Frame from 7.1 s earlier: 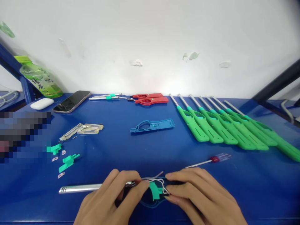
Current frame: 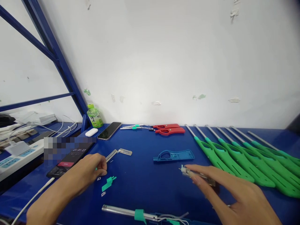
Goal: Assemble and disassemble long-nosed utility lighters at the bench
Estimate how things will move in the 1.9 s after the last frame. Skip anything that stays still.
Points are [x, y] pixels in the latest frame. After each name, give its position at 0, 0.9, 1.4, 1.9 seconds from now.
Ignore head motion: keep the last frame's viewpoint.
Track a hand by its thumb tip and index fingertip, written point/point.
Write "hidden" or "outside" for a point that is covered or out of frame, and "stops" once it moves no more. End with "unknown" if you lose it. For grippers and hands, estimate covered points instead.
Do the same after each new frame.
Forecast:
clear lighter fuel tank: [199, 176] [193, 177] [192, 179] [191, 182]
small metal valve clip: [105, 172] [170, 169] [177, 171] [179, 176]
left hand: [110, 167]/[103, 171] [171, 164]/[170, 173] [176, 164]/[176, 172] [185, 170]/[165, 174]
right hand: [192, 177]/[186, 170] [186, 176]/[178, 174] unknown

